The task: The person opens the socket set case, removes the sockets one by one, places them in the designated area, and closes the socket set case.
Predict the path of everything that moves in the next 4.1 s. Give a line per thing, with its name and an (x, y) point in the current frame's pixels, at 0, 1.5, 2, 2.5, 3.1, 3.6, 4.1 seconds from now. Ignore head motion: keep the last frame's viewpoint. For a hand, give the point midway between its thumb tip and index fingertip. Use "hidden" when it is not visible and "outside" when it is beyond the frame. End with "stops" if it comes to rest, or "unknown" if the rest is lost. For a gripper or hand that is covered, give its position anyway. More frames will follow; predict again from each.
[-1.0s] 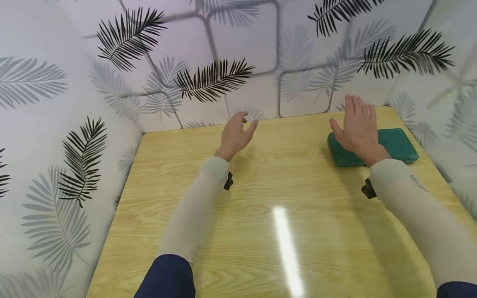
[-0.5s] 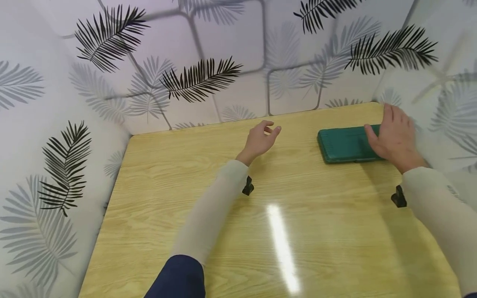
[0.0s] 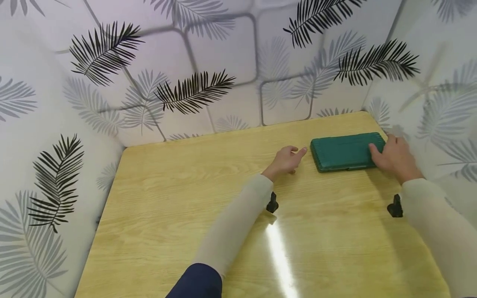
green plastic socket set case: (350, 152) (330, 164) (309, 170) (292, 179) (267, 186) (257, 188) (255, 189)
left hand: (297, 148) (293, 167) (275, 172) (258, 180) (236, 187) (227, 190) (224, 192)
right hand: (371, 139) (354, 159) (336, 164) (320, 171) (295, 180) (286, 182) (283, 183)

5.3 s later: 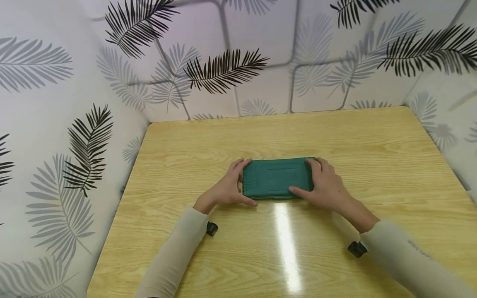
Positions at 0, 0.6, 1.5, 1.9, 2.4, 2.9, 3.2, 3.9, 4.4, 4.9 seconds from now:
green plastic socket set case: (282, 179) (281, 181) (284, 181) (285, 181) (285, 182) (283, 182) (285, 183) (283, 197) (285, 187) (287, 191)
left hand: (254, 178) (256, 177) (256, 178) (256, 178) (256, 179) (256, 179) (256, 181) (251, 179) (253, 183) (252, 187)
right hand: (295, 172) (278, 186) (276, 183) (276, 183) (276, 183) (276, 192) (277, 198) (283, 180) (283, 149) (280, 144)

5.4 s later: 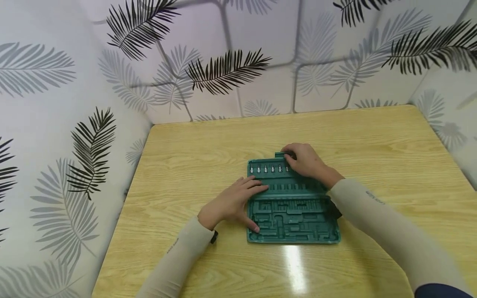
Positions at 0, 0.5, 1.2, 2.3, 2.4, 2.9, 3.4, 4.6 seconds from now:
small silver bit socket: hidden hidden (309, 172) (316, 166) (318, 167) (332, 174) (337, 181) (343, 182)
right hand: (280, 153) (294, 152) (305, 168) (312, 161) (314, 161) (325, 170) (330, 177) (333, 170)

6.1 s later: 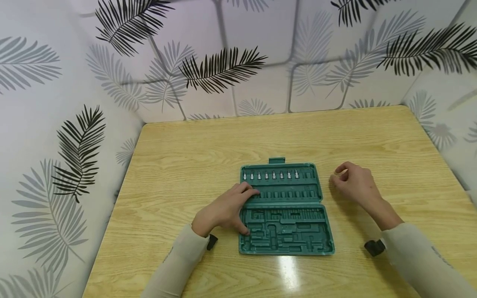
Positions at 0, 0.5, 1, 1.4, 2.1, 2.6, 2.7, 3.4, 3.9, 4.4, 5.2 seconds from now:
small silver bit socket: (297, 175) (297, 175) (297, 175) (297, 175) (297, 174) (297, 175) (297, 175) (325, 165) (342, 175) (342, 179) (341, 179)
right hand: (328, 173) (331, 168) (308, 168) (293, 168) (292, 169) (292, 172) (293, 171) (318, 163) (335, 169) (335, 173) (335, 169)

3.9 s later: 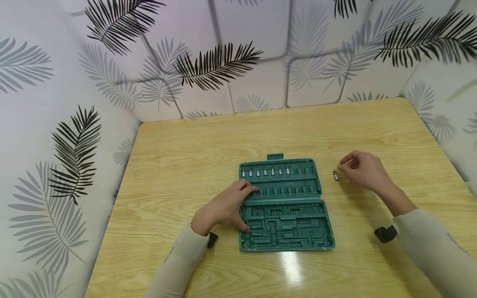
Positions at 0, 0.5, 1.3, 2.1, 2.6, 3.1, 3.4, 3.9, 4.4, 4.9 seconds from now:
small silver bit socket: (288, 171) (288, 171) (288, 171) (288, 171) (288, 171) (288, 171) (288, 170) (304, 157) (335, 155) (342, 165)
right hand: (333, 164) (333, 168) (333, 164) (293, 162) (284, 165) (284, 166) (285, 167) (299, 154) (327, 155) (334, 162)

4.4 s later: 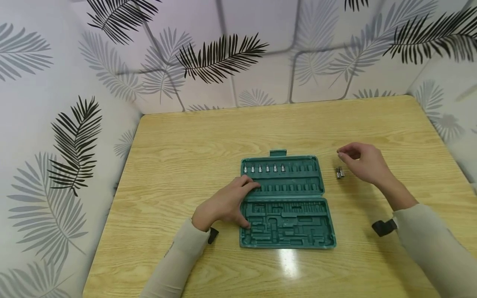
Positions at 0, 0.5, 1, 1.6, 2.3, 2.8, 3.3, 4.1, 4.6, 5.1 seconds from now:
small silver bit socket: (339, 153) (346, 163) (345, 170) (345, 171) hidden hidden (344, 171) stops
right hand: (331, 153) (337, 160) (336, 164) (336, 163) (320, 154) (294, 158) (282, 161) (279, 163) (279, 165) (286, 160)

